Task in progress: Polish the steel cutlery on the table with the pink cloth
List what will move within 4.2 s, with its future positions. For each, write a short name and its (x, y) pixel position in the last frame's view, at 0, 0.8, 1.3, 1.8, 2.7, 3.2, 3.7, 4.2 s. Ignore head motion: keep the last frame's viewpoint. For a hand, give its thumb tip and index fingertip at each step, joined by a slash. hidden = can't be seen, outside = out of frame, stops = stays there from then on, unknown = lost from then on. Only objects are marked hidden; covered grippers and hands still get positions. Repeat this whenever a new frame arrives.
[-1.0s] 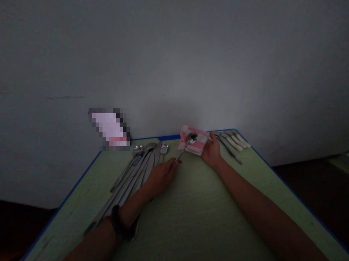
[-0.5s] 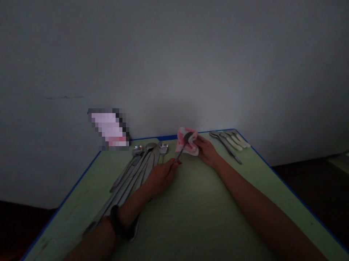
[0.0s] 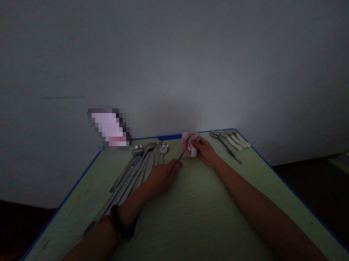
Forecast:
left hand: (179, 166)/(181, 165) (179, 166)/(181, 168) (177, 163)/(181, 163) (179, 166)/(182, 168) (179, 165)/(178, 170) (178, 167)/(175, 178) (174, 160)/(177, 169) (177, 164)/(178, 171)
right hand: (193, 141)/(192, 140) (191, 142)/(190, 141) (199, 138)/(195, 142) (191, 143)/(191, 138) (190, 141)/(187, 146) (194, 138)/(189, 143) (198, 136)/(196, 135) (195, 139)/(193, 137)

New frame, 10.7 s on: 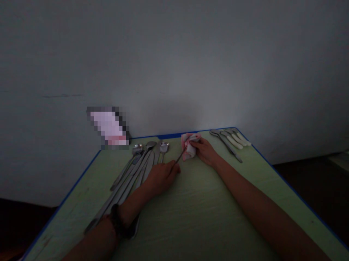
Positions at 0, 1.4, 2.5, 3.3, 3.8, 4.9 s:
pink and white cloth: (190, 146) (190, 146) (190, 146) (189, 146) (189, 144) (187, 137)
left hand: (178, 166)/(178, 172) (178, 166)/(178, 172) (178, 167)/(178, 172) (178, 167)/(178, 172) (178, 166)/(178, 172) (174, 158)/(179, 167)
right hand: (191, 143)/(189, 137) (191, 143)/(189, 137) (191, 143)/(189, 136) (191, 144)/(189, 139) (191, 144)/(190, 137) (191, 134)/(190, 133)

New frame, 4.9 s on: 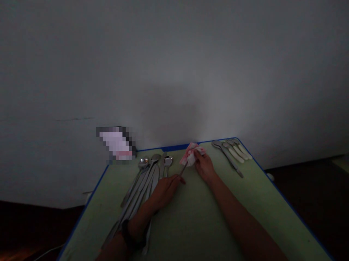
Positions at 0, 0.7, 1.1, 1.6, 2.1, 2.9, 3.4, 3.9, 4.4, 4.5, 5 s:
steel spoon: (186, 165) (181, 171) (187, 166) (185, 166) (186, 160) (183, 162) (186, 160) (186, 159) (186, 163) (188, 164) (186, 161)
pink and white cloth: (191, 154) (185, 162) (196, 154) (194, 154) (197, 151) (191, 157) (197, 153) (192, 158) (201, 149) (204, 150) (195, 156)
left hand: (180, 177)/(184, 184) (180, 178)/(185, 181) (179, 180)/(184, 174) (179, 176)/(182, 169) (173, 172)/(176, 169) (174, 175)/(177, 166) (170, 174)/(175, 167) (174, 174)/(177, 166) (179, 178)/(181, 177) (178, 178)/(180, 180) (177, 176)/(181, 172)
right hand: (195, 152)/(194, 150) (190, 155)/(185, 158) (196, 151)/(197, 149) (196, 152)/(195, 152) (198, 150)/(197, 148) (194, 153)/(192, 152) (198, 150)/(196, 148) (193, 156)/(190, 155) (207, 145)/(202, 144) (208, 144)/(204, 144) (196, 152)/(195, 153)

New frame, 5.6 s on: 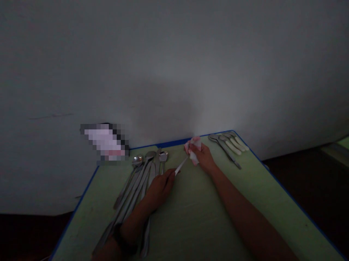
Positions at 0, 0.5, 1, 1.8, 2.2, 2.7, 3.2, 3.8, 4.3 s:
steel spoon: (185, 159) (181, 163) (187, 164) (186, 162) (183, 165) (184, 166) (184, 170) (175, 160) (177, 159)
pink and white cloth: (193, 149) (186, 155) (196, 149) (195, 150) (189, 154) (189, 154) (186, 160) (186, 168) (193, 169)
left hand: (175, 174)/(180, 171) (177, 175)/(180, 170) (180, 178)/(184, 178) (177, 176)/(182, 178) (178, 177)/(180, 180) (179, 177)/(179, 182) (181, 182)/(181, 183) (160, 155)/(160, 155) (161, 150)/(159, 162)
right hand: (192, 146)/(190, 144) (188, 145)/(182, 149) (196, 143)/(191, 147) (196, 144)/(189, 149) (188, 147)/(181, 154) (190, 147)/(183, 154) (186, 153)/(181, 160) (178, 172)/(177, 174) (186, 173)/(185, 176)

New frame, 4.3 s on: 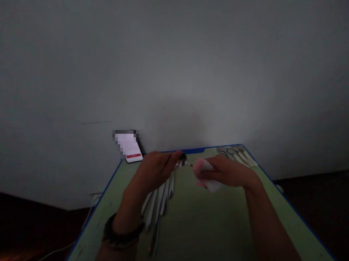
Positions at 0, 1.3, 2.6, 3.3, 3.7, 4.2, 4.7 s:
steel spoon: (192, 165) (186, 162) (180, 171) (190, 180) (182, 176) (191, 171) (194, 164)
pink and white cloth: (206, 175) (205, 170) (192, 183) (208, 186) (201, 187) (209, 174) (197, 167)
left hand: (180, 156)/(176, 166) (164, 149)/(163, 162) (183, 169)/(173, 184) (180, 173)/(169, 186) (191, 178)/(179, 186) (172, 162)/(166, 175) unknown
right hand: (200, 178)/(198, 181) (200, 174)/(195, 172) (189, 187)/(185, 188) (202, 189)/(205, 193) (193, 193)/(197, 195) (203, 178)/(205, 182) (202, 168)/(202, 164)

